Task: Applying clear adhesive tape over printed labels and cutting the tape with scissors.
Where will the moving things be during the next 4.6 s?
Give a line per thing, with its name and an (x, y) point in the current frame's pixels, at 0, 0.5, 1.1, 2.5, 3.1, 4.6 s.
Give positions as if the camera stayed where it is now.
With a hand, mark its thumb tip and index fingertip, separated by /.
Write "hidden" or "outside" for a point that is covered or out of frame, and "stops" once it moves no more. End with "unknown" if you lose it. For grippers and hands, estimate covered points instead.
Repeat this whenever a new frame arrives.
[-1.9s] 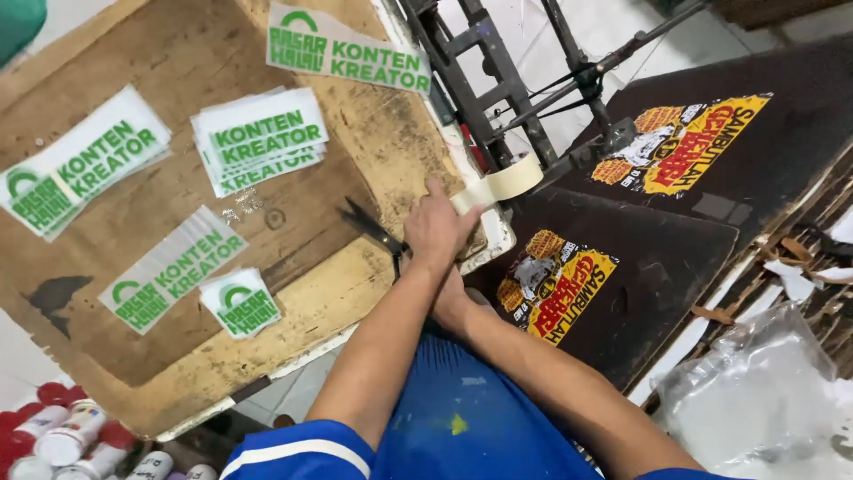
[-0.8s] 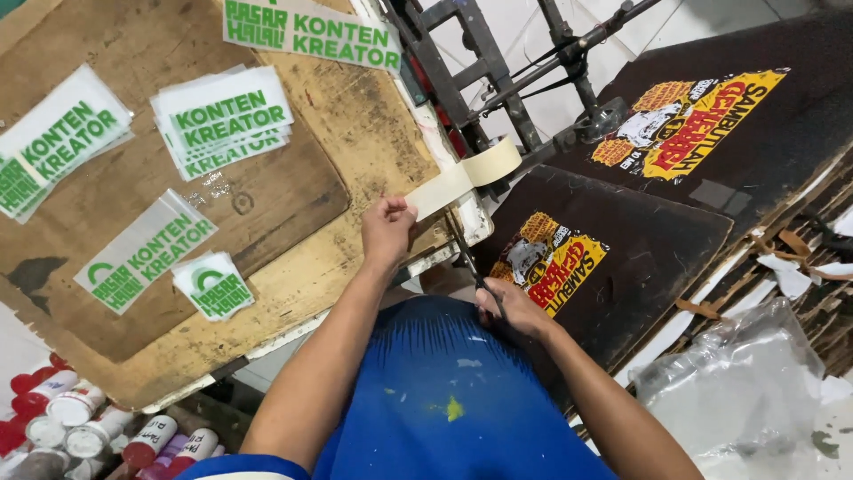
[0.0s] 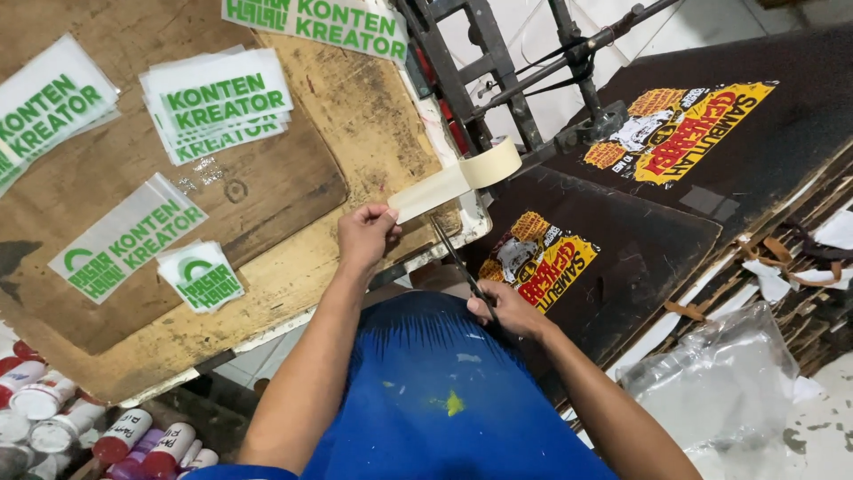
black scissors: (464, 271) (429, 249) (426, 246) (424, 241) (427, 243) (114, 289)
masking tape roll with loose end: (482, 168) (481, 167) (481, 165) (484, 164) (486, 165) (350, 202)
left hand: (396, 212)/(393, 212) (399, 212)/(394, 210) (405, 207)/(401, 208) (405, 209)/(402, 208) (406, 210)/(403, 210) (78, 323)/(91, 295)
right hand: (464, 303)/(477, 309) (435, 274)/(441, 293) (433, 265)/(433, 284) (432, 260)/(435, 283) (429, 265)/(445, 285) (135, 283)/(137, 279)

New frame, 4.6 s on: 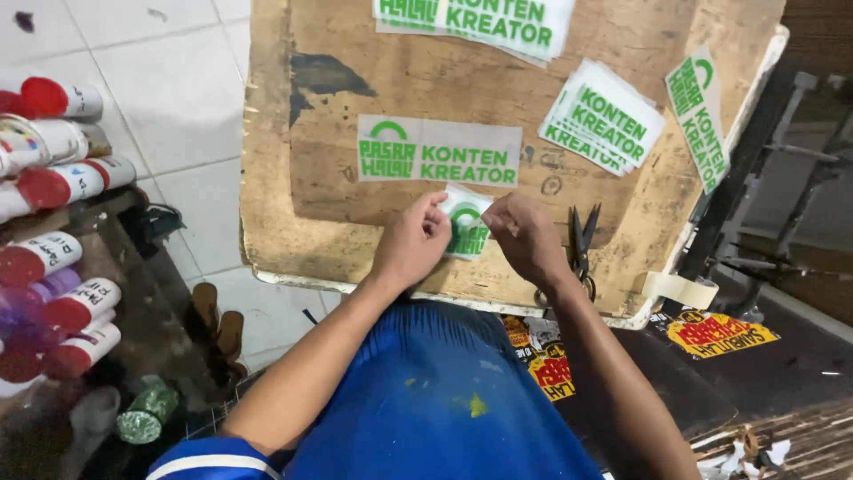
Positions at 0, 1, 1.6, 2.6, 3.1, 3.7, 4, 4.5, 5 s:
Konten Kreator text label: (469, 155) (470, 145) (471, 137) (443, 104) stops
small masking tape piece: (485, 219) hidden hidden hidden (440, 178) (422, 150) stops
left hand: (445, 226)/(448, 202) (404, 195)/(407, 174) (403, 196)/(411, 173) (397, 194)/(408, 177) (396, 194)/(409, 177) (387, 196)/(403, 181) stops
right hand: (488, 221)/(487, 216) (455, 205)/(463, 203) (452, 197)/(457, 198) (435, 177)/(448, 170) (435, 167)/(441, 166) (427, 132)/(438, 144) (423, 134)/(426, 144) (421, 134)/(425, 142) (413, 151)/(425, 143)

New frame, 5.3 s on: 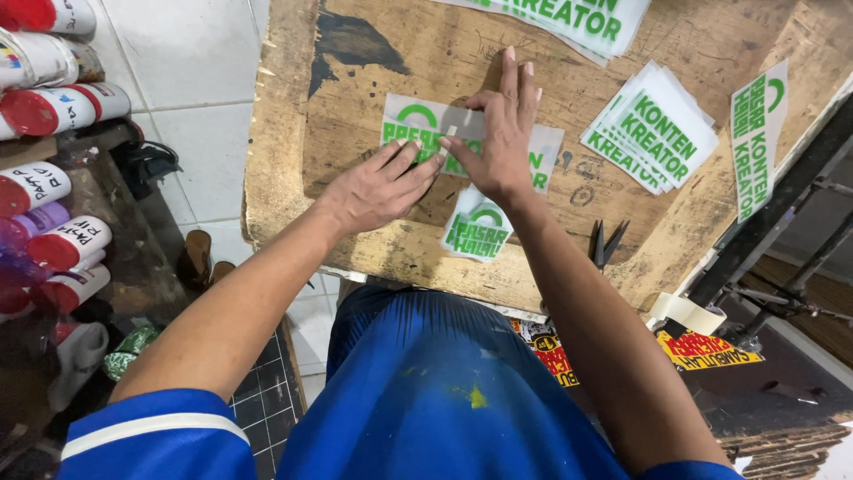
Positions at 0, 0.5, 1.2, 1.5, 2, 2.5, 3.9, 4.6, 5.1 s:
Pasar Halal logo label: (413, 128) (413, 128) (411, 136) (419, 41) outside outside stops
Konten Kreator text label: (517, 152) (517, 152) (504, 162) (525, 60) outside outside stops
Pasar Halal logo label: hidden hidden hidden hidden hidden (487, 238) (490, 235) (424, 118) (427, 118)
Konten Kreator text label: hidden hidden hidden hidden hidden (657, 133) (585, 226) (516, 134) (512, 140)
small masking tape piece: (446, 140) outside stops
left hand: (412, 186)/(432, 171) (419, 192)/(431, 173) (412, 184)/(417, 148) (386, 173)/(356, 123) (394, 167)/(366, 121) (395, 187)/(378, 144) (470, 249)/(473, 229) (428, 183)/(437, 148) (426, 196)/(440, 149)
right hand: (444, 133)/(466, 107) (494, 143)/(514, 101) (502, 178)/(520, 131) (526, 95)/(553, 28) (571, 30)/outside (663, 195)/(689, 169) (599, 264)/(617, 246) (498, 197)/(515, 153) (499, 206)/(509, 161)

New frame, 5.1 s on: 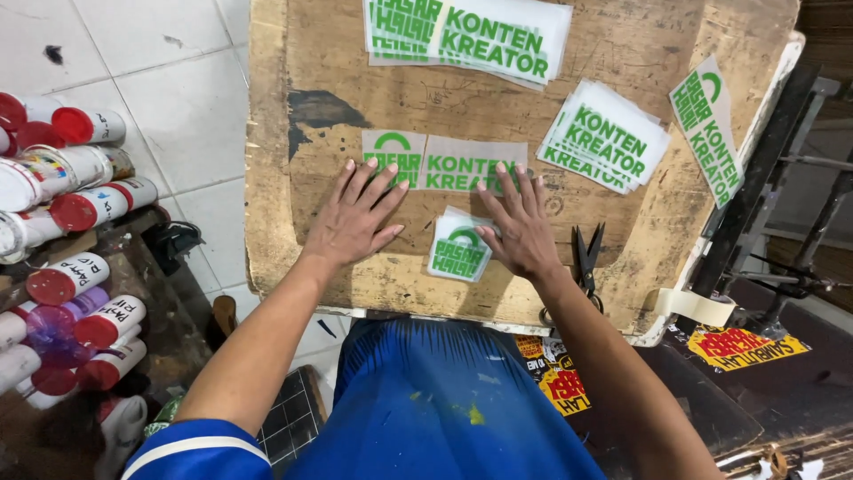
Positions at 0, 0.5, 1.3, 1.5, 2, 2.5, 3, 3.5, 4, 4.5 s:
left hand: (405, 226)/(408, 183) (404, 226)/(407, 184) (404, 226)/(407, 183) (404, 226)/(407, 183) (404, 226)/(407, 183) (404, 227)/(408, 182) (404, 227)/(408, 183) (402, 225)/(407, 184) (415, 224)/(413, 183) (545, 306)/(552, 283)

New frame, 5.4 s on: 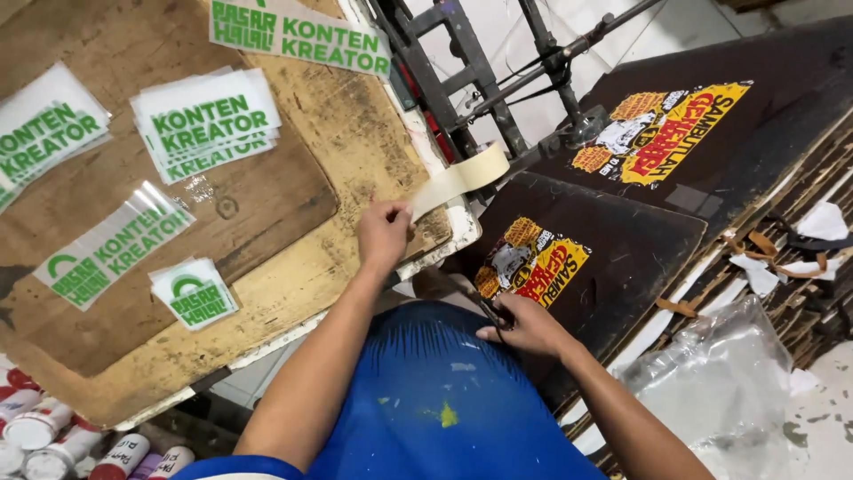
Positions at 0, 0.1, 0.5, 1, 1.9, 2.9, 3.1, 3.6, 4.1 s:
black scissors: (488, 307) (489, 310) (454, 271) (430, 253) (423, 248) (410, 268) (359, 248) (328, 235) (328, 235)
small masking tape piece: hidden hidden hidden hidden hidden (349, 240) (298, 266) (144, 329) (109, 305)
left hand: (408, 211)/(413, 209) (407, 214)/(403, 206) (400, 215)/(397, 212) (401, 215)/(398, 212) (400, 216)/(397, 216) (347, 243)/(347, 241) (292, 272)/(296, 266) (131, 340)/(146, 328) (69, 338)/(80, 314)
right hand: (480, 337)/(497, 319) (480, 331)/(495, 320) (454, 297)/(464, 306) (432, 275)/(442, 295) (428, 268)/(434, 288) (391, 305)/(420, 295) (344, 303)/(369, 264) (151, 316)/(148, 296) (106, 306)/(113, 306)

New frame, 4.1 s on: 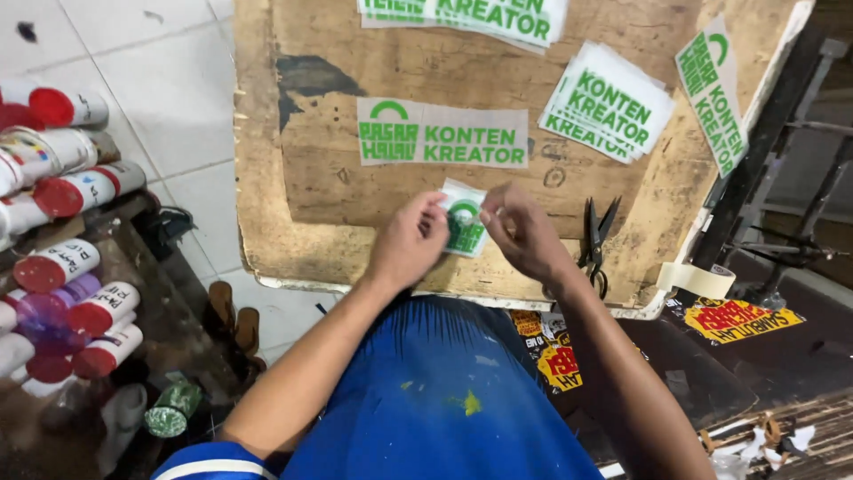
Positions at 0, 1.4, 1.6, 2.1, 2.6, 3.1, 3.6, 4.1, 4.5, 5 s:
small masking tape piece: (485, 217) hidden hidden hidden hidden hidden hidden (434, 149) (415, 133) (416, 137)
left hand: (445, 224)/(450, 204) (400, 186)/(412, 160) (401, 187)/(411, 160) (401, 187)/(412, 160) (399, 190)/(412, 164) (398, 186)/(402, 166) (397, 181)/(409, 157) (395, 170)/(412, 151) (393, 178)/(413, 148) (393, 185)/(399, 168)
right hand: (483, 217)/(487, 220) (460, 179)/(466, 178) (460, 181)/(465, 179) (462, 185)/(465, 181) (458, 187)/(464, 184) (444, 172)/(454, 167) (435, 163)/(448, 152) (431, 137)/(438, 138) (421, 116)/(427, 127) (419, 118)/(424, 129)

